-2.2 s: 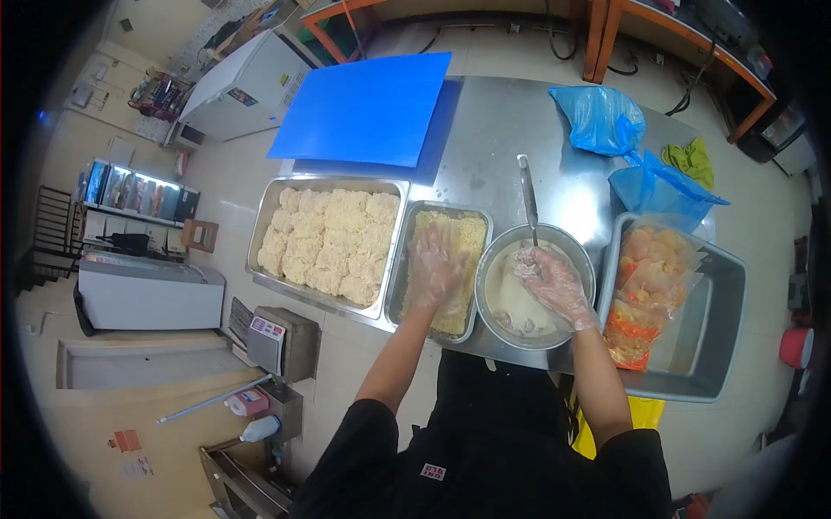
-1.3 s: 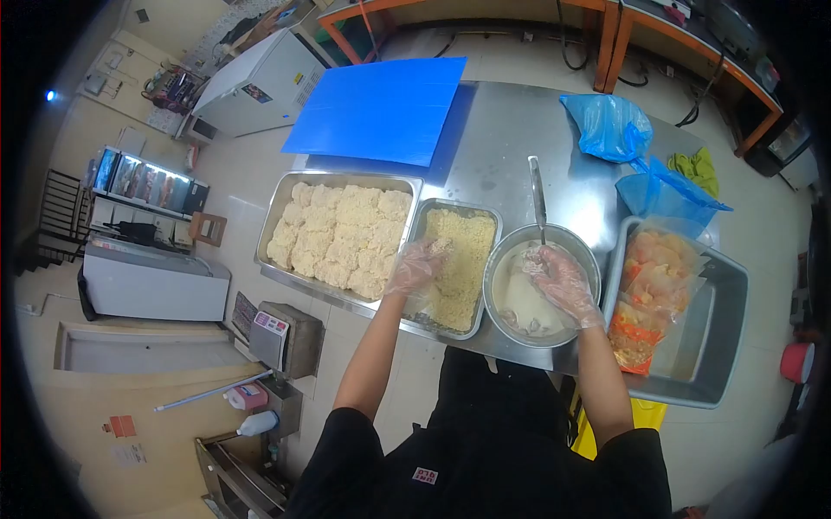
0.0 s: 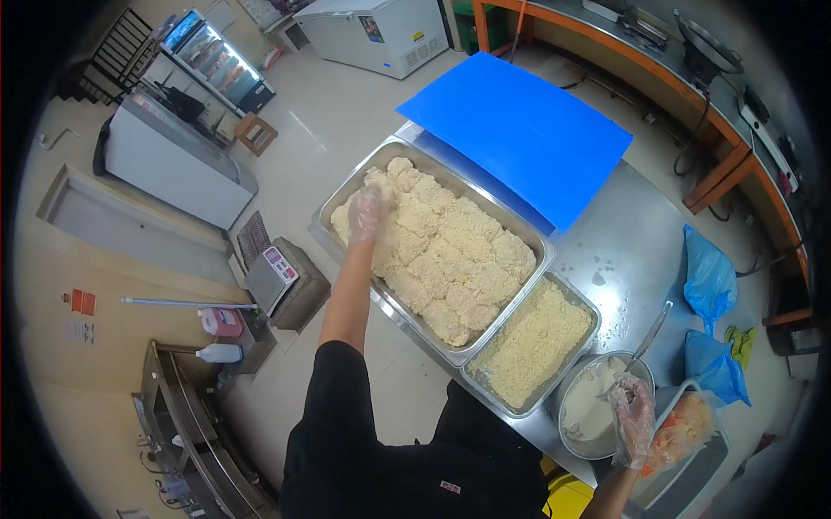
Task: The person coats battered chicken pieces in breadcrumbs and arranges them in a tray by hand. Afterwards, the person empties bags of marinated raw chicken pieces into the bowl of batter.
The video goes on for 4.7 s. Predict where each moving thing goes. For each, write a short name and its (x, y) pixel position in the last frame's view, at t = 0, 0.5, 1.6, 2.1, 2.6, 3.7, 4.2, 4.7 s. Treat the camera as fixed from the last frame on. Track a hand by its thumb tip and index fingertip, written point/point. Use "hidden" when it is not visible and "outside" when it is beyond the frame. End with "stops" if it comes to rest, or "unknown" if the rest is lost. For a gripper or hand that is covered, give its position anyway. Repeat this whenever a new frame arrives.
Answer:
breaded chicken piece: (382, 223) (375, 235) (354, 217) stops
coated chicken piece: hidden hidden hidden hidden (593, 370) (590, 389) (601, 406) (595, 398)
left hand: (385, 199)/(376, 186) (397, 187)/(383, 167) (519, 385)/(525, 352) (516, 371)/(518, 345) (515, 368)/(517, 346) stops
right hand: (615, 398)/(622, 384) (616, 398)/(620, 383) (602, 381)/(604, 375) (605, 366)/(609, 366) (592, 371)/(597, 361) (594, 396)/(602, 385) (619, 410)/(620, 397) (596, 403)/(605, 383)

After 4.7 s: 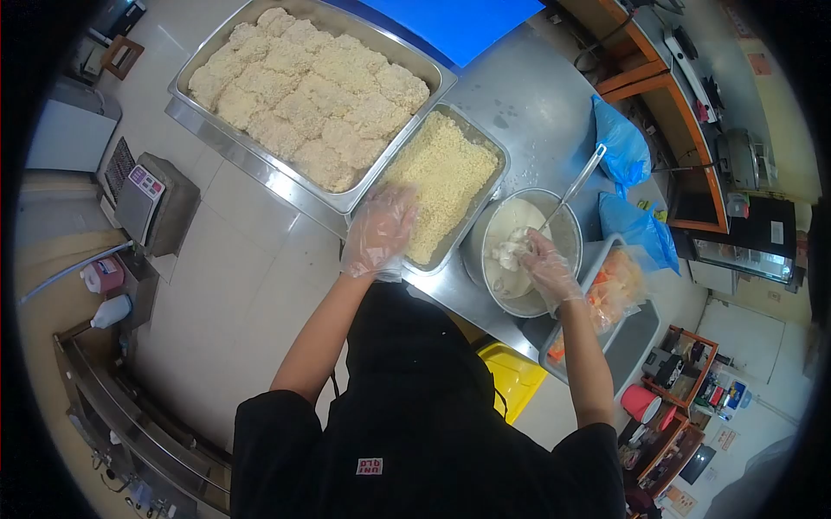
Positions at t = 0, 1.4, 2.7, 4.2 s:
coated chicken piece: (514, 249) (526, 257) (552, 249) (564, 246)
left hand: (414, 209)/(413, 190) (412, 209)/(411, 193) (412, 210)/(411, 195) (464, 181)/(467, 147)
right hand: (518, 254)/(523, 233) (532, 265)/(532, 252) (584, 262)/(596, 248) (571, 260)/(585, 238)

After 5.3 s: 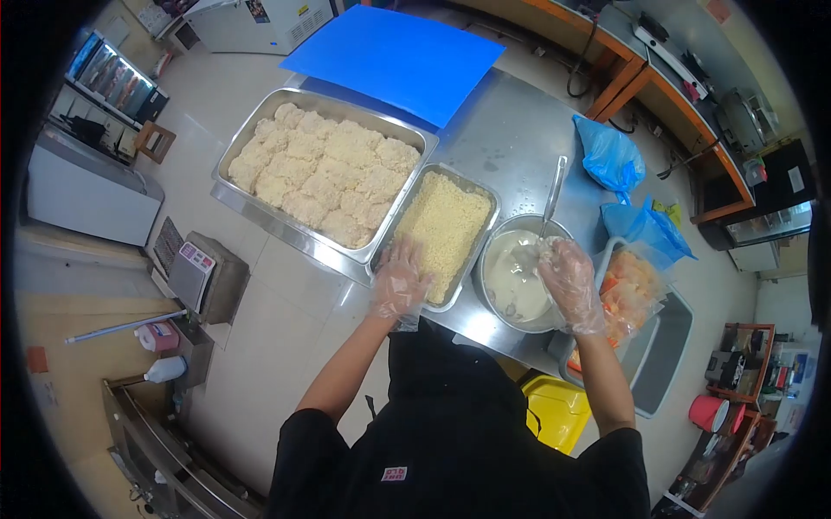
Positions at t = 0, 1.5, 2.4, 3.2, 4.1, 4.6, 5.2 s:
coated chicken piece: (530, 254) (535, 273) (484, 205) (443, 212) hidden hidden hidden
left hand: (431, 273)/(417, 240) (431, 268)/(414, 237) (435, 273)/(403, 230) (435, 234)/(418, 215) (429, 239)/(420, 214) (446, 249)/(435, 227) (459, 225)/(448, 194)
right hand: (545, 264)/(552, 246) (550, 287)/(556, 268) (500, 204)/(497, 188) (535, 260)/(540, 248) (537, 259)/(538, 248) (534, 266)/(536, 249) (533, 267)/(534, 252)

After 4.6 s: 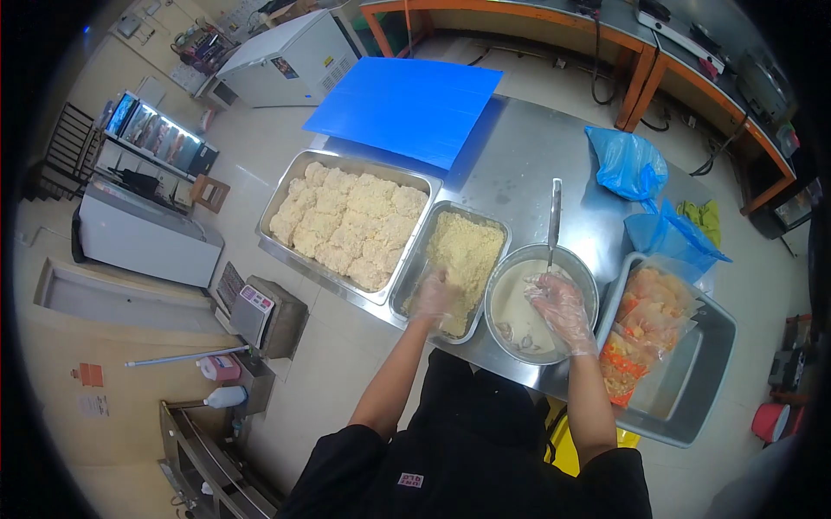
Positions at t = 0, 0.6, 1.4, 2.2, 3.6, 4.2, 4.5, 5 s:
left hand: (463, 286)/(452, 265) (470, 262)/(455, 234) (461, 283)/(477, 251) (488, 258)/(492, 227) (481, 259)/(485, 236) (458, 296)/(450, 294) (462, 255)/(455, 264) (453, 272)/(446, 255)

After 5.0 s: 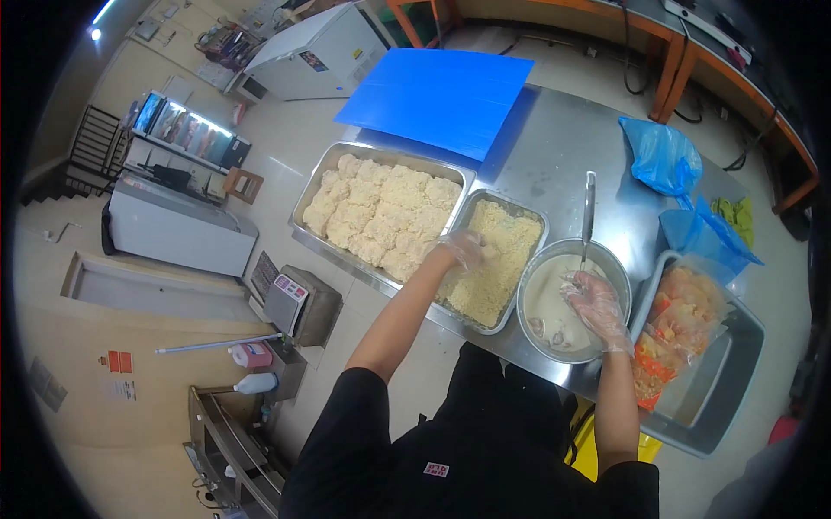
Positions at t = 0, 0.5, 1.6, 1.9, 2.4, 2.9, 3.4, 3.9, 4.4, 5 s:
coated chicken piece: (478, 254) (471, 271) (340, 186) (340, 182) stops
battered chicken piece: hidden hidden hidden hidden hidden (562, 333) (557, 330) (546, 302) (559, 316) (547, 295)
left hand: (487, 265)/(480, 248) (487, 280)/(477, 258) (340, 173)/(336, 171) (347, 167)/(335, 160) (350, 167)/(345, 151) (465, 276)/(462, 247) (461, 274)/(457, 254) stops
right hand: (569, 296)/(572, 279) (566, 298)/(570, 281) (555, 296)/(557, 271) (548, 286)/(550, 260) (567, 305)/(583, 288) (561, 336)/(574, 332) (555, 338)/(564, 329) (564, 314)/(571, 301) (564, 328)/(574, 325) (535, 296)/(544, 296)

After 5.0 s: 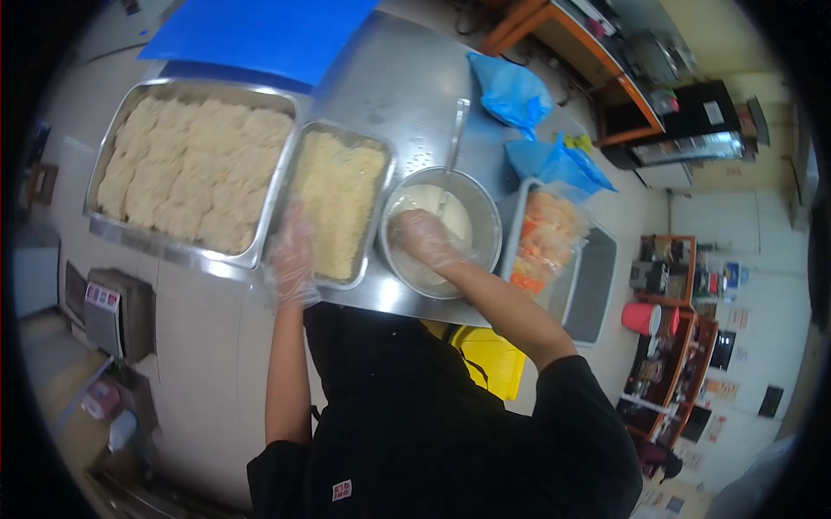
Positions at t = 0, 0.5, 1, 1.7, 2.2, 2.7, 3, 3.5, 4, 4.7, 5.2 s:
battered chicken piece: (405, 231) (443, 231) (451, 228) (479, 227) (459, 235) (450, 229) (450, 225) (453, 240) (449, 229) (451, 225) (440, 224)
left hand: (302, 225)/(295, 203) (309, 224)/(302, 202) (337, 223)/(328, 191) (344, 256)/(340, 219) (354, 203)/(339, 169) (345, 222)/(331, 186) (341, 237)/(323, 201) (351, 174)/(334, 139) (366, 225)/(355, 187) (325, 234)/(299, 202) unknown
right hand: (393, 235)/(400, 232) (470, 240)/(476, 225) (498, 238)/(498, 219) (521, 245)/(526, 222) (495, 238)/(498, 225) (477, 229)/(480, 217) (477, 228)/(477, 215) (477, 245)/(479, 227) (470, 235)/(470, 220) (477, 229)/(479, 212) (463, 230)/(463, 215)

